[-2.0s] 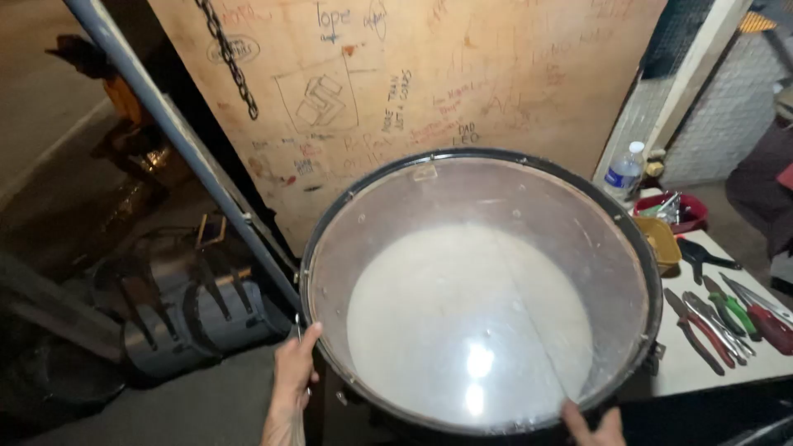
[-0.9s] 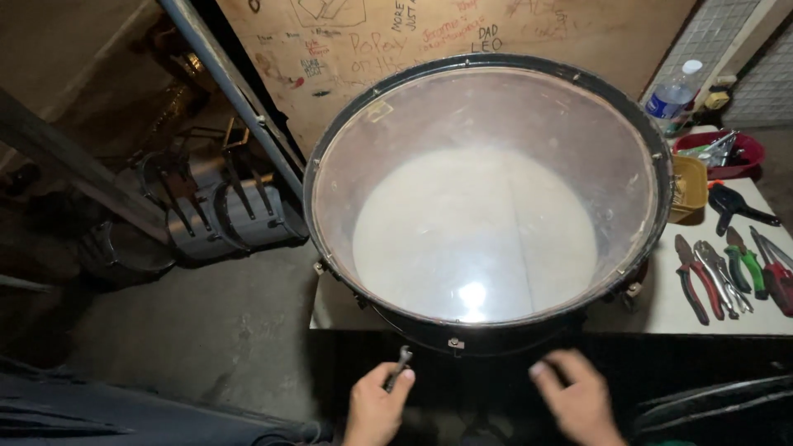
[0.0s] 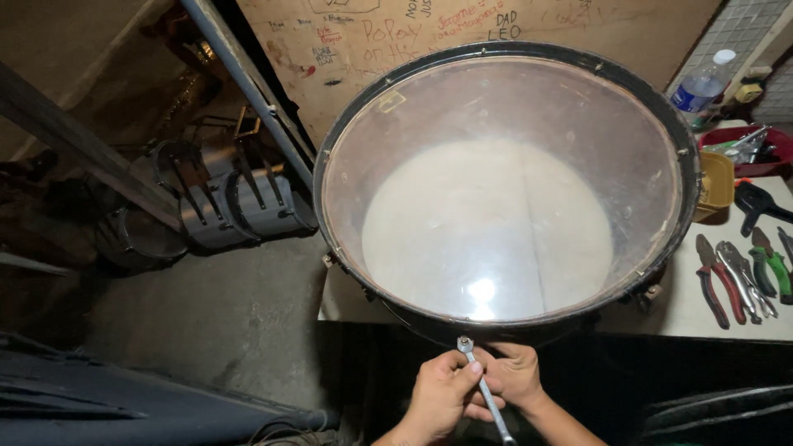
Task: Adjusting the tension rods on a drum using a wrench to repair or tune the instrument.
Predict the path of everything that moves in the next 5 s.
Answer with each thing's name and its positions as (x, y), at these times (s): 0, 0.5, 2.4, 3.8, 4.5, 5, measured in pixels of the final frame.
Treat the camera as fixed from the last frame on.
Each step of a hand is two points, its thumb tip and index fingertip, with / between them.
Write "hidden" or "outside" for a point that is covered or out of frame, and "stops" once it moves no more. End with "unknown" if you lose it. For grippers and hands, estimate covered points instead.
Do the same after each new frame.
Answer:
large black drum with clear head: (506, 192) (506, 192) (459, 195) (494, 193) (487, 197) (482, 192)
silver combination wrench: (487, 393) (486, 391) (279, 196) (306, 166) (313, 152) (310, 157)
left hand: (482, 363)/(481, 371) (480, 359)/(480, 368) (297, 191)/(300, 198) (325, 164)/(324, 156) (328, 156)/(322, 156) (327, 153)/(328, 151)
right hand: (469, 360)/(474, 338) (474, 360)/(480, 362) (546, 376)/(563, 358) (642, 295)/(662, 273) (641, 276)/(658, 268) (630, 275)/(648, 261)

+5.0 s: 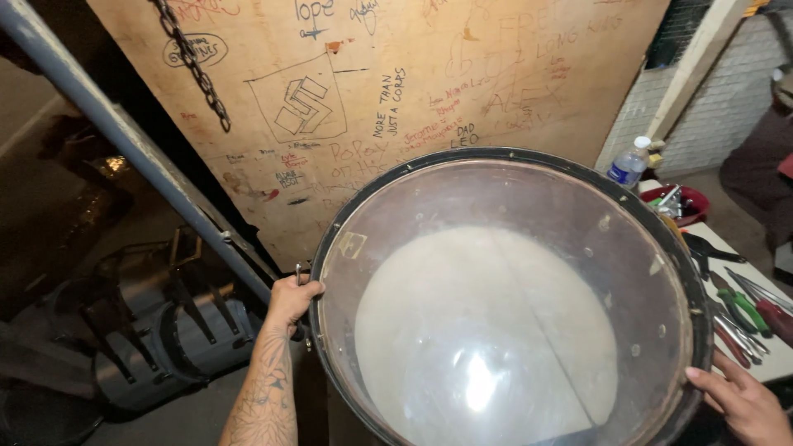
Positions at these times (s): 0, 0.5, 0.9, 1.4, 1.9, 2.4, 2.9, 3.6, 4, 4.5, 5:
large black drum with clear head: (509, 304) (494, 310) (496, 308) (498, 312) (501, 303) (515, 295) stops
silver combination wrench: (301, 295) (283, 380) outside (337, 439) (291, 411) outside outside outside outside outside outside
left hand: (321, 287)/(321, 284) (283, 348)/(294, 357) (409, 441)/(378, 427) (360, 417)/(352, 405) (287, 414)/(297, 406) outside outside outside outside outside outside
right hand: (689, 368)/(692, 347) (688, 428)/(685, 411) (708, 374)/(697, 349) (640, 432)/(661, 435) outside outside outside/(641, 441) outside/(621, 422) stops

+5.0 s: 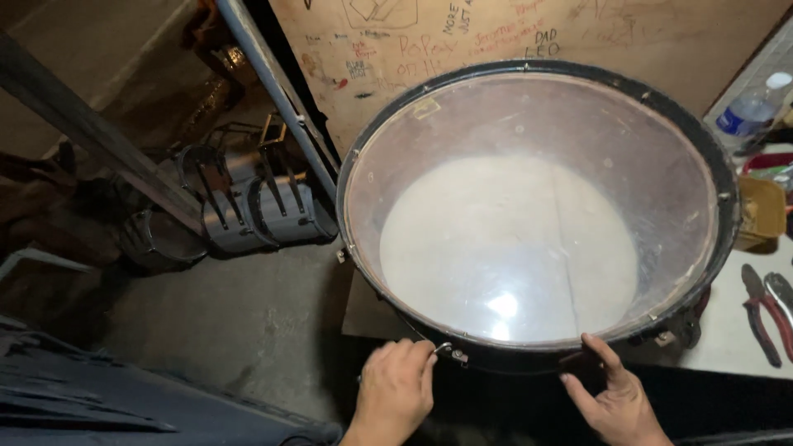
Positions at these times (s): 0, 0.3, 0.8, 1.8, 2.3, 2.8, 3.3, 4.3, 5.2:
silver combination wrench: (424, 354) (477, 403) (464, 399) (463, 400) (452, 394) (446, 366) (459, 398) (418, 348) (439, 355)
left hand: (432, 359)/(430, 357) (470, 369)/(468, 376) (465, 372)/(458, 376) (468, 370)/(464, 376) (457, 372)/(458, 377) (452, 363)/(451, 369) (460, 375)/(457, 382) (428, 349)/(424, 348) (447, 352)/(443, 353)

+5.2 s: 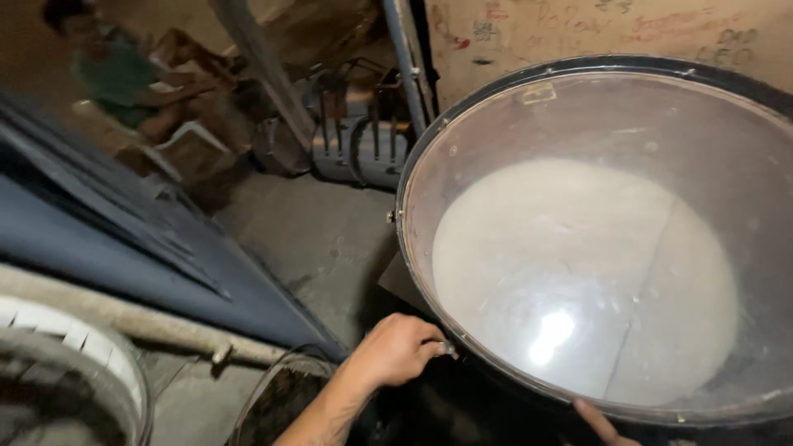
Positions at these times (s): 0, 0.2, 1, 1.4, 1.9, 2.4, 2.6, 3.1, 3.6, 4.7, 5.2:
large black drum with clear head: (607, 244) (607, 244) (594, 259) (587, 256) (580, 248) (558, 233) (559, 233) (567, 246) (593, 247) (542, 266) (579, 254)
silver combination wrench: (436, 348) (409, 326) (385, 278) (389, 260) (392, 241) (358, 222) (356, 234) (357, 228) (363, 238) (350, 279) (385, 240)
left hand: (443, 350)/(441, 348) (421, 343)/(428, 342) (414, 265)/(400, 260) (416, 265)/(404, 267) (415, 252)/(411, 249) (384, 211)/(360, 217) (379, 206)/(365, 220) (371, 201)/(375, 212) (376, 232)/(374, 241) (372, 280)/(366, 265) (403, 239)/(398, 237)

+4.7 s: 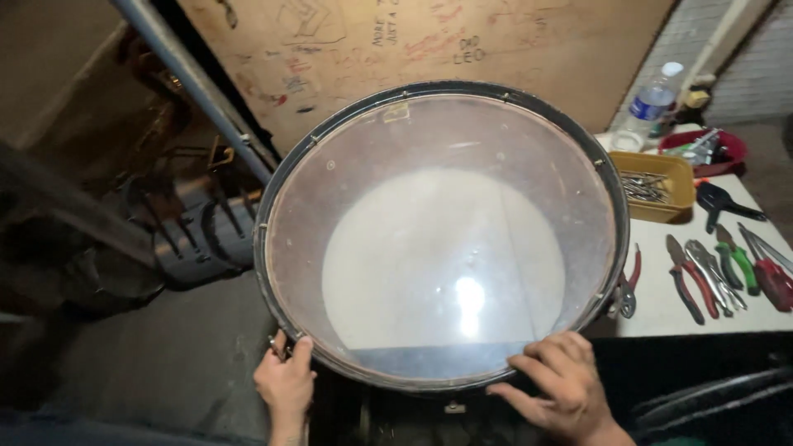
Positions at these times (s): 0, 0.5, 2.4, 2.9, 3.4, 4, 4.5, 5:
large black drum with clear head: (441, 242) (463, 219) (477, 209) (494, 200) (489, 199) (481, 211) (474, 211) (480, 208)
silver combination wrench: (280, 353) (297, 294) (412, 376) (409, 394) (424, 396) (441, 404) (441, 374) (399, 404)
left hand: (304, 339)/(289, 331) (314, 283)/(308, 286) (427, 356)/(418, 357) (423, 378)/(424, 361) (436, 368)/(438, 367) (441, 386)/(428, 399) (445, 367)/(425, 371) (415, 408)/(390, 414)
right hand: (488, 385)/(513, 359) (481, 352)/(497, 337) outside/(456, 417) (514, 415)/(495, 394) (566, 423)/(547, 398) (521, 398)/(529, 397) (506, 423)/(509, 404) (518, 386)/(515, 372)

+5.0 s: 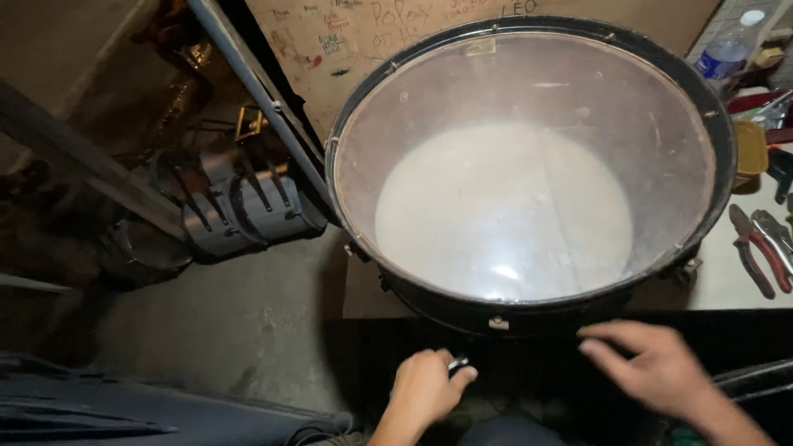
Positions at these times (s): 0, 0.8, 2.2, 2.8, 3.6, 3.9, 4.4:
silver combination wrench: (455, 365) (537, 377) (483, 336) (535, 379) (522, 383) (548, 368) (491, 344)
left hand: (473, 370)/(445, 376) (515, 339)/(514, 350) (485, 338)/(482, 335) (513, 336)/(506, 345) (507, 344)/(505, 350) (513, 335)/(515, 348) (493, 338)/(490, 344)
right hand: (588, 350)/(583, 336) (596, 224)/(598, 214) stops

